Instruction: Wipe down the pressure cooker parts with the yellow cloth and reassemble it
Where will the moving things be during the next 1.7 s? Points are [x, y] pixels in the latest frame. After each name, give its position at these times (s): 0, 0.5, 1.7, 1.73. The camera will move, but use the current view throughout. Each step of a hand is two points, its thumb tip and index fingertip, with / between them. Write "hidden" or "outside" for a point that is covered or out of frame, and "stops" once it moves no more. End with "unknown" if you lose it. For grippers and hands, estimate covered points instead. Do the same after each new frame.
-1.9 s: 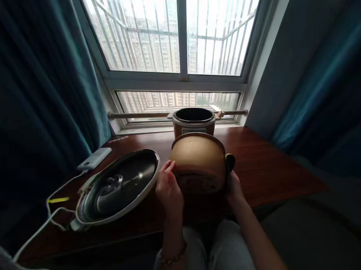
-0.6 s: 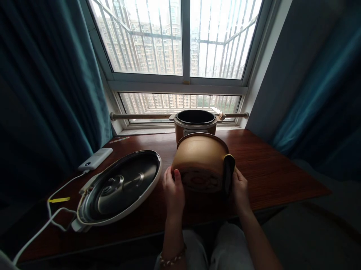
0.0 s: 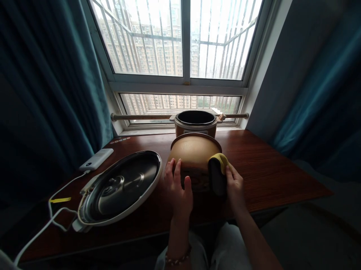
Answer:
gold inner pot: [196, 164] [195, 162] [205, 162] [204, 162]
yellow and grey cloth: [218, 173] [206, 154] [225, 167] [224, 168]
right hand: [228, 166]/[223, 160] [208, 146]/[203, 140] [232, 162]/[230, 155] [232, 163]/[230, 156]

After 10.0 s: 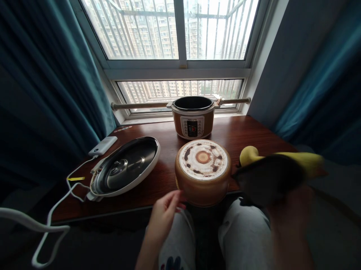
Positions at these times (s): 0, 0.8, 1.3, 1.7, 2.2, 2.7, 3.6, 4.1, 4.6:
gold inner pot: [203, 172] [199, 164] [198, 169] [197, 171] [201, 167] [216, 168] stops
yellow and grey cloth: hidden [203, 177] [221, 156] [194, 152] [220, 152] [192, 159] [190, 168] [196, 160] [201, 161]
left hand: [184, 193]/[187, 194] [179, 163]/[174, 158] [180, 163]/[176, 159] [180, 164]/[176, 158] [180, 164]/[176, 159] [160, 159]/[161, 156] [177, 188]/[175, 187] [201, 190]/[207, 179] [207, 176]/[205, 163]

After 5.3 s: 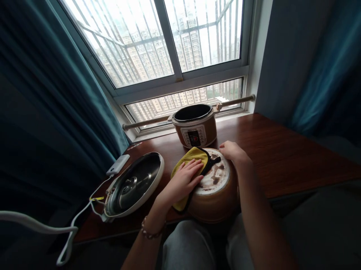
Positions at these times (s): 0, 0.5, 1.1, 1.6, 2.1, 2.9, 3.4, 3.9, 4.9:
gold inner pot: [212, 185] [208, 183] [208, 184] [211, 187] [207, 181] stops
yellow and grey cloth: [190, 170] [184, 165] [182, 164] [195, 176] [198, 189] [201, 190] [203, 196] [207, 214] [199, 191]
left hand: [203, 177]/[206, 164] [191, 153]/[195, 149] [182, 156]/[188, 153] [211, 186]/[218, 178] [210, 212]/[220, 198] [207, 217]/[221, 213] [204, 227]/[219, 226] [218, 238]/[225, 231] [200, 202]/[205, 188]

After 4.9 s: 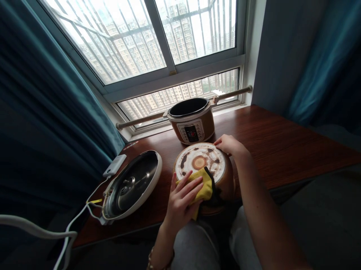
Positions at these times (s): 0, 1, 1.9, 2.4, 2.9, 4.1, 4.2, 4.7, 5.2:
yellow and grey cloth: [199, 187] [175, 188] [193, 178] [204, 156] [216, 157] [218, 221] [217, 219] [219, 218] [224, 209]
left hand: [200, 199]/[204, 184] [174, 168]/[176, 164] [165, 160]/[167, 158] [169, 165]/[167, 161] [171, 164]/[174, 162] [170, 190]/[173, 197] [171, 190]/[174, 196] [170, 188]/[174, 188] [176, 182]/[180, 187]
right hand: [214, 150]/[212, 147] [215, 149]/[213, 146] [182, 154]/[186, 142] [201, 149]/[209, 144] [214, 146]/[219, 149] [214, 228]/[208, 226] [215, 227]/[207, 224] [219, 229]/[211, 224] [222, 222]/[212, 211]

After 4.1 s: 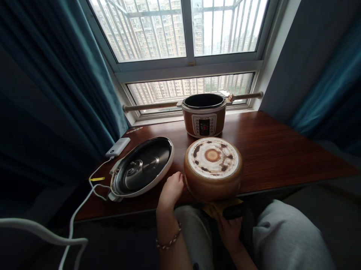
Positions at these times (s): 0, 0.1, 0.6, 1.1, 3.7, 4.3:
gold inner pot: [213, 169] [214, 168] [215, 169] [218, 164] [291, 148] [287, 148]
yellow and grey cloth: [225, 210] [224, 209] [226, 208] [238, 198] [306, 133] [297, 133]
left hand: [183, 175]/[186, 182] [184, 175]/[187, 182] [181, 174]/[184, 175] [190, 169]/[193, 174] [294, 178]/[286, 166] [292, 175]/[284, 161]
right hand: [221, 216]/[215, 214] [221, 215]/[214, 212] [226, 217]/[218, 213] [234, 209]/[225, 198] [306, 128]/[307, 122] [298, 124]/[302, 123]

